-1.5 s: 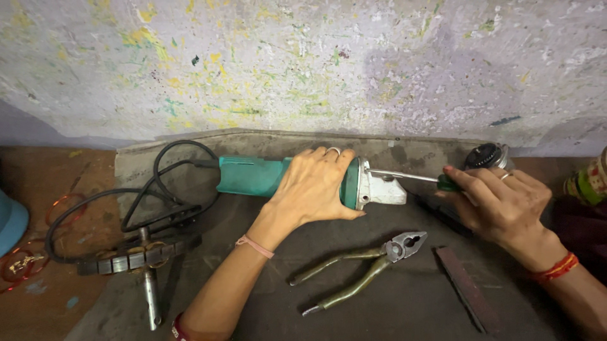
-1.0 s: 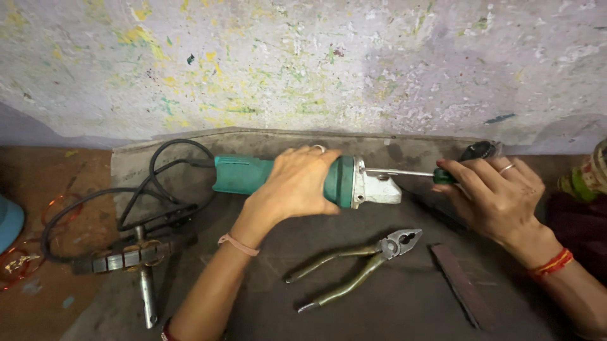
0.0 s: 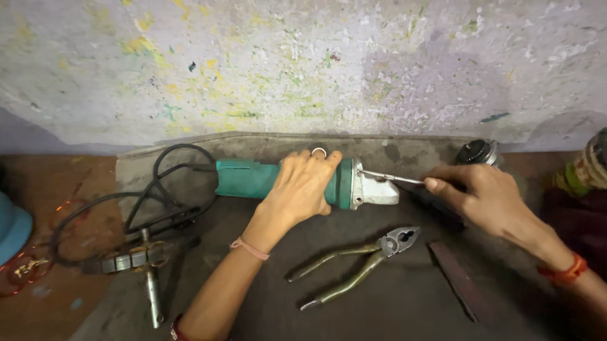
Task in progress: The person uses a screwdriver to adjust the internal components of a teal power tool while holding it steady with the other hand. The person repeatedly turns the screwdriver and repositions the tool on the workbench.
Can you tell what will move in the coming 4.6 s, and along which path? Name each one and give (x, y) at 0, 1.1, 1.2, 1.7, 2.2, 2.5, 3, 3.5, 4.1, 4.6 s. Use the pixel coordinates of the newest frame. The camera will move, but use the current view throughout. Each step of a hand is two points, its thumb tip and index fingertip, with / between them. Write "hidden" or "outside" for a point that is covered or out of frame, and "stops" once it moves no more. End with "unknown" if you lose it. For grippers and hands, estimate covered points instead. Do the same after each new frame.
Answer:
green-handled screwdriver: (420, 183) (418, 157) (418, 159) (417, 164) (414, 163) (418, 161) (417, 165) stops
left hand: (323, 208)/(331, 160) (327, 200)/(327, 150) (325, 200)/(326, 151) (322, 201)/(328, 153) (323, 200)/(326, 151) (332, 204)/(327, 149) (327, 201)/(329, 151) (327, 201)/(327, 153) (342, 214)/(326, 151) (340, 209)/(327, 153)
right hand: (428, 184)/(430, 177) (443, 154)/(441, 136) (436, 152)/(428, 135) (434, 165)/(436, 150) (423, 177)/(443, 154) (435, 162)/(439, 149) (427, 173)/(434, 158) (433, 168)/(435, 148) (434, 161)/(432, 143) (430, 170)/(437, 159)

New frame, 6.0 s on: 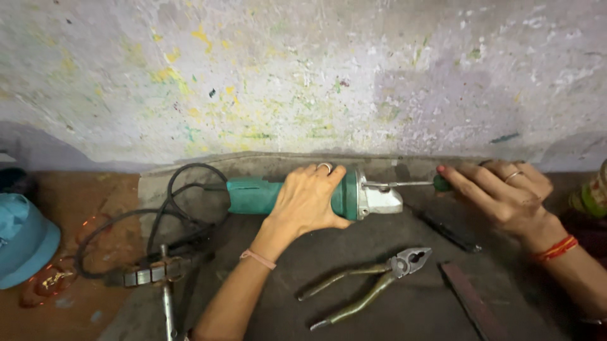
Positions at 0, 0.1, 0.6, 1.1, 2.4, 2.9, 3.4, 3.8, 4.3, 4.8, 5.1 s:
left hand: (348, 225)/(338, 172) (347, 224)/(338, 172) (352, 223)/(337, 170) (358, 221)/(342, 162) (357, 231)/(344, 161) (359, 229)/(340, 165) (356, 225)/(341, 165) (357, 233)/(341, 166) (352, 233)/(335, 176) (350, 218)/(332, 161) (348, 214)/(332, 162)
right hand: (453, 180)/(442, 163) (449, 183)/(443, 164) (435, 190)/(443, 173) (440, 183)/(444, 163) (445, 182)/(457, 169) (440, 184)/(439, 164) (437, 195)/(445, 176) (434, 189)/(450, 176) (433, 195)/(438, 176) (438, 189)/(431, 175) (434, 193)/(431, 175)

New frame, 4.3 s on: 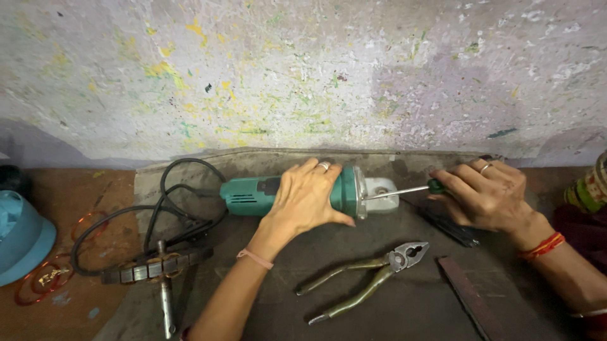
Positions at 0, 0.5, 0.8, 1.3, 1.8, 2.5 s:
left hand: (350, 229)/(334, 172) (348, 214)/(330, 157) stops
right hand: (432, 191)/(436, 172) (437, 185)/(430, 171) (432, 189)/(429, 171) (427, 196)/(432, 185) (438, 191)/(434, 172) (435, 192)/(443, 177)

